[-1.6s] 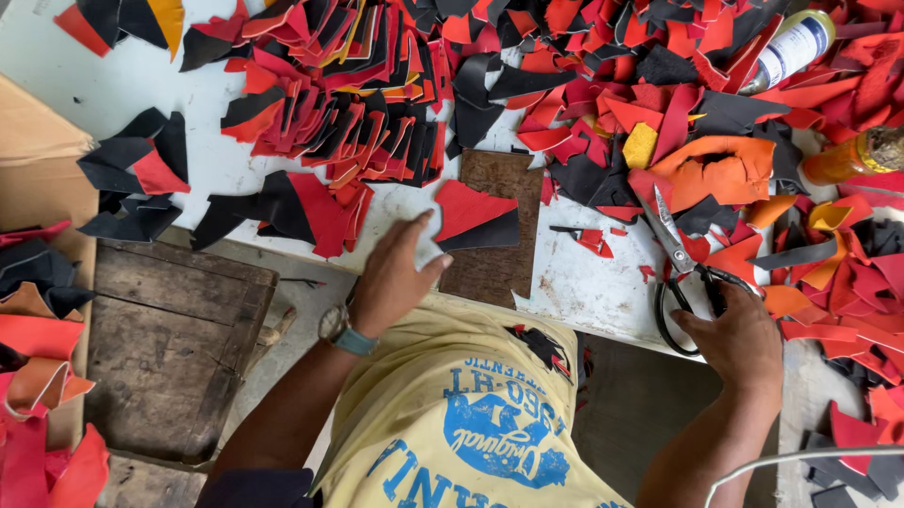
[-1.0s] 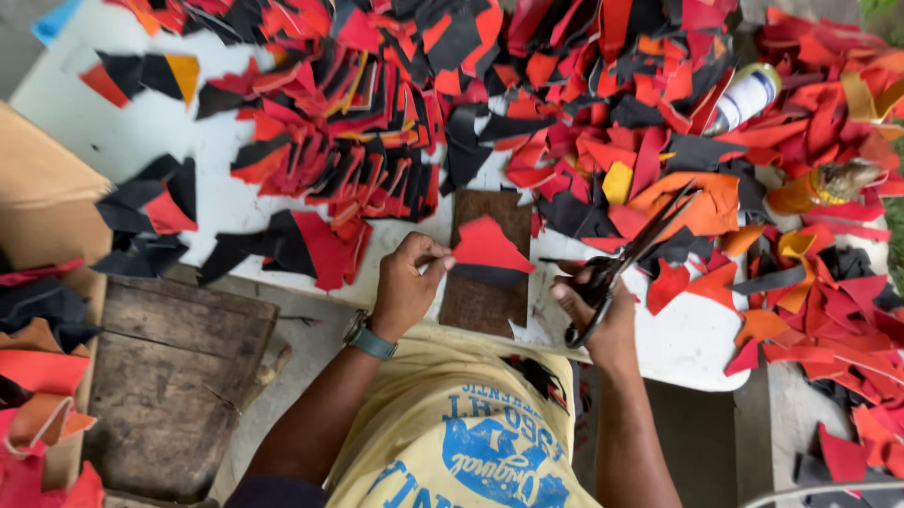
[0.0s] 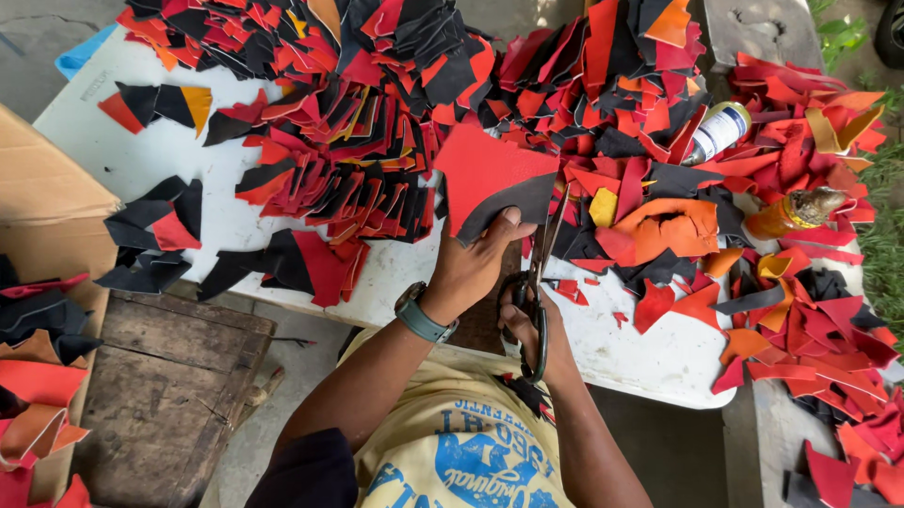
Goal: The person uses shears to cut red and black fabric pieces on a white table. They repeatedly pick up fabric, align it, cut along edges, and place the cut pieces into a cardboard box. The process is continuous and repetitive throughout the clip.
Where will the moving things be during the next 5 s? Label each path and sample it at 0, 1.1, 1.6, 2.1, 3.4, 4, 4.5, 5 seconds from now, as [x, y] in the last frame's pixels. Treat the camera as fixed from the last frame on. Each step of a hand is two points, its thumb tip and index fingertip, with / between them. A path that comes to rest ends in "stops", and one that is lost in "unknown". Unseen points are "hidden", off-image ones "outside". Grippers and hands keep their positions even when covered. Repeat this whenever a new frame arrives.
black-handled metal shears: [534, 282] [530, 290] [545, 290] [618, 303] stops
red and black fabric panel: [494, 181] [499, 183] [507, 222] [488, 270] [468, 275] stops
left hand: [514, 213]/[519, 198] [520, 220]/[517, 204] [528, 262]/[532, 260] [512, 305]/[514, 308] [454, 309]/[437, 280] [424, 336]/[410, 305] [420, 334]/[408, 307] [414, 328]/[406, 307]
right hand: [504, 307]/[508, 307] [506, 301]/[508, 317] [519, 306]/[517, 312] [597, 315]/[613, 324] [502, 325]/[508, 291] [515, 367]/[525, 330] [522, 361]/[528, 329] [619, 331]/[623, 324]

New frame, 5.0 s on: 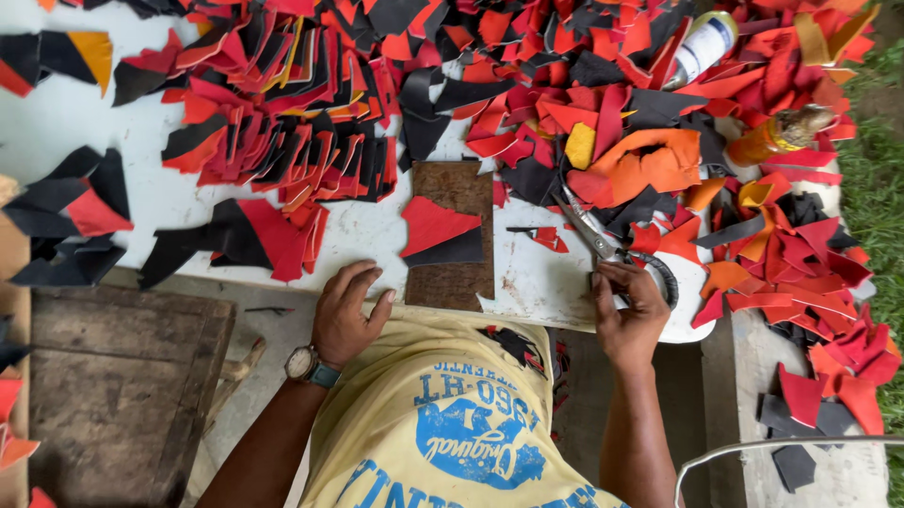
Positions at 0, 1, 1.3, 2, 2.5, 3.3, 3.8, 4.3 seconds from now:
orange triangular fabric scrap: [681, 240] [681, 240] [681, 240] [678, 232] [717, 204] [511, 238] [586, 207] [614, 176]
left hand: [388, 294]/[377, 271] [387, 293]/[376, 269] [386, 291]/[376, 269] [389, 293]/[379, 269] [387, 292]/[377, 270] [434, 292]/[431, 267] [447, 284]/[443, 260] [445, 281]/[442, 259]
right hand: [601, 277]/[605, 270] [585, 218]/[587, 205] [609, 258]/[608, 247] [665, 246]/[701, 248] [718, 219]/[726, 218] [540, 233]/[536, 225] [610, 219]/[612, 214] [662, 261]/[670, 253]

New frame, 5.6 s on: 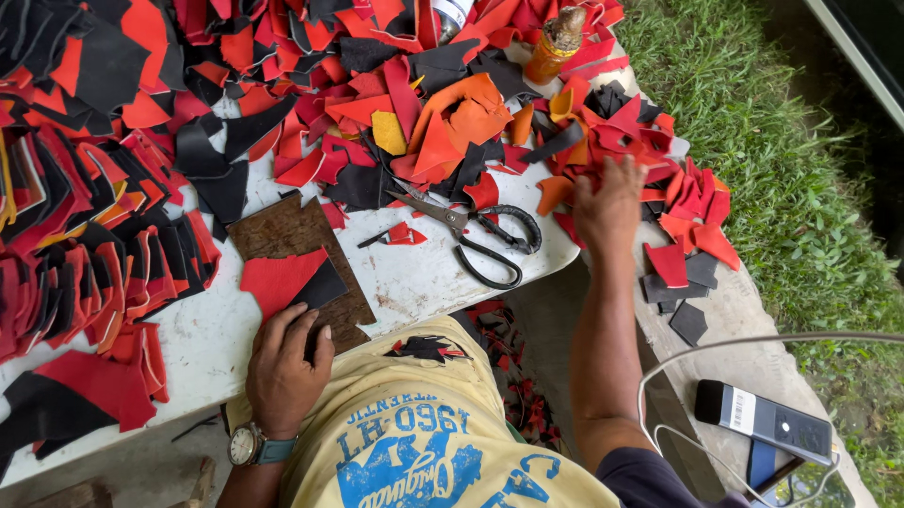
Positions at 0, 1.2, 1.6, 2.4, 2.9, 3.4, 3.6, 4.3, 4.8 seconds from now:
red and black fabric panel: [291, 282] [292, 282] [294, 284] [262, 287] [262, 287] [262, 287] [262, 287] [285, 277] [289, 277]
red-orange fabric strip: hidden [643, 115] [658, 106] [383, 265] [374, 302] [371, 310] [375, 310] [360, 254] [357, 251]
left hand: [323, 329]/[312, 312] [324, 328]/[315, 316] [324, 329]/[315, 315] [347, 285]/[313, 250] [353, 287]/[334, 256] [354, 288]/[353, 278] [356, 291]/[357, 278] [343, 305]/[341, 284] [337, 314]/[355, 281]
right hand: [585, 176]/[612, 157] [672, 100]/[673, 103] [695, 88]/[704, 85] [401, 281]/[398, 276] [387, 269]/[381, 264] [376, 292]/[370, 275] [383, 282]/[383, 280] [368, 241]/[370, 227] [365, 239]/[368, 226]

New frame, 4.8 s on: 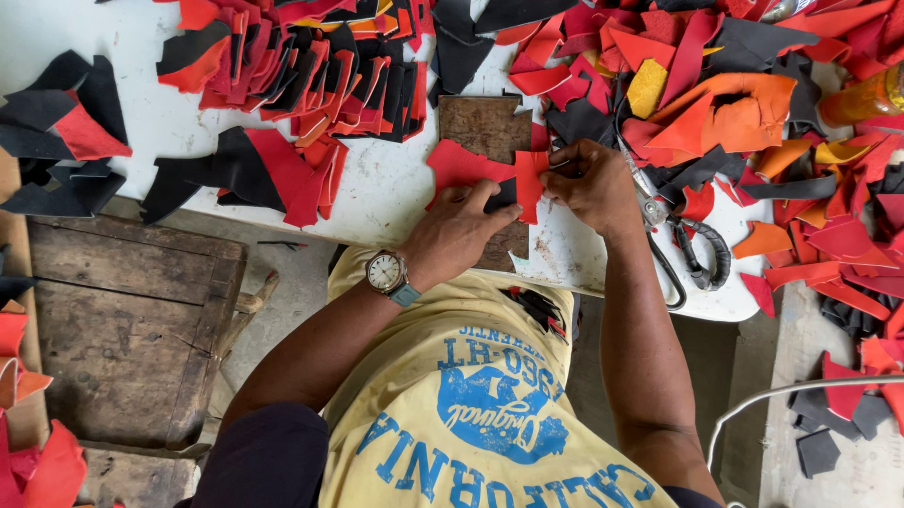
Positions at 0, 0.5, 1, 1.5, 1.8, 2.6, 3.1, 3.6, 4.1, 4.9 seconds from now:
black-handled metal shears: [655, 213] [655, 213] [655, 213] [652, 215] [688, 235] [624, 238] [622, 232] [665, 192] [657, 202] [657, 202]
red and black fabric panel: [472, 172] [471, 172] [462, 165] [489, 203] [489, 203] [489, 203] [489, 203] [489, 203] [489, 203] [471, 183]
red-orange fabric strip: [530, 183] [530, 181] [546, 167] [542, 148] [532, 155] [623, 172] [611, 170] [552, 179] [591, 178] [560, 191]
left hand: [484, 229]/[516, 210] [490, 232]/[515, 211] [511, 209]/[514, 167] [536, 152]/[525, 155] [526, 156]/[525, 151] [614, 174]/[622, 160] [604, 173]/[607, 163] [553, 165]/[553, 139] [404, 91]/[400, 58] [447, 167]/[429, 121]
right hand: [546, 177]/[554, 166] [546, 172]/[553, 158] [571, 157]/[575, 143] [657, 283]/[691, 245] [667, 299]/[665, 258] [593, 285]/[593, 270] [594, 263]/[597, 285] [672, 248]/[710, 191] [605, 173]/[612, 157] [582, 183]/[586, 171]

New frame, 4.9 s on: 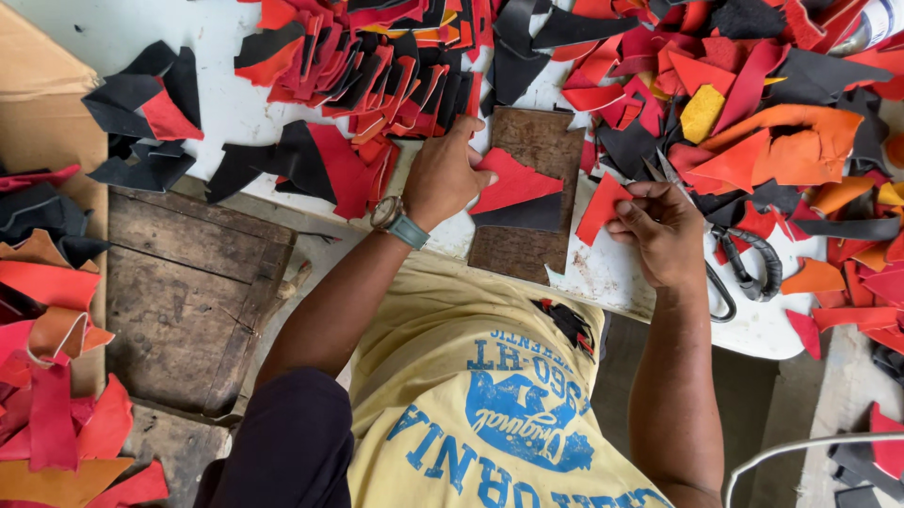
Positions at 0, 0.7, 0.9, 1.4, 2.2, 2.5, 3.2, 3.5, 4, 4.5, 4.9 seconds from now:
red and black fabric panel: [517, 192] [517, 197] [515, 199] [513, 199] [515, 186] [516, 189] [517, 187] [516, 187] [535, 202] [541, 231] [527, 229]
red-orange fabric strip: [602, 209] [554, 314] [550, 313] [549, 313] [566, 200] [568, 203] [569, 203] [570, 206] [563, 201] [573, 215] [574, 213]
left hand: [492, 175]/[479, 129] [480, 169]/[469, 130] [477, 171]/[468, 131] [477, 171]/[463, 127] [530, 228]/[550, 210] [526, 236]/[558, 225] [524, 235]/[558, 230] [524, 236]/[558, 228] [540, 199]/[534, 177] [552, 206]/[567, 167] [542, 202]/[551, 178]
right hand: [626, 203]/[631, 191] [579, 305]/[547, 258] [570, 301]/[540, 250] [573, 305]/[544, 255] [578, 187]/[588, 179] [581, 195]/[588, 181] [587, 199]/[590, 181] [587, 200]/[589, 182] [580, 197]/[585, 179] [580, 196]/[580, 176] [589, 196]/[589, 178]

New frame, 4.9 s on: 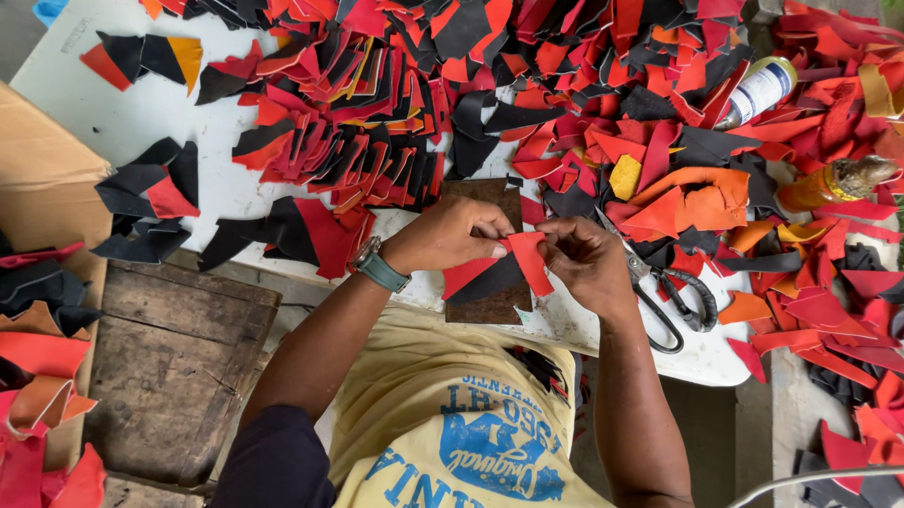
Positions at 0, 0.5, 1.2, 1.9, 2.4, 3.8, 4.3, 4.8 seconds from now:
red and black fabric panel: [487, 274] [487, 291] [492, 293] [492, 264] [508, 238] [268, 108] [271, 109] [280, 105]
red-orange fabric strip: [531, 261] [529, 271] [525, 264] [512, 232] [531, 224] [282, 100] hidden hidden
left hand: [502, 254]/[508, 233] [508, 260]/[521, 242] [508, 263]/[510, 248] [504, 241]/[489, 197] [519, 248]/[520, 229] [287, 132]/[242, 87] [282, 128]/[263, 111] [287, 126]/[277, 123]
right hand: [542, 247]/[540, 231] [539, 253]/[538, 244] [532, 252]/[517, 247] [520, 254]/[514, 249] [539, 245]/[539, 220] [539, 286]/[549, 262] [540, 287]/[549, 265] [539, 290]/[548, 270]

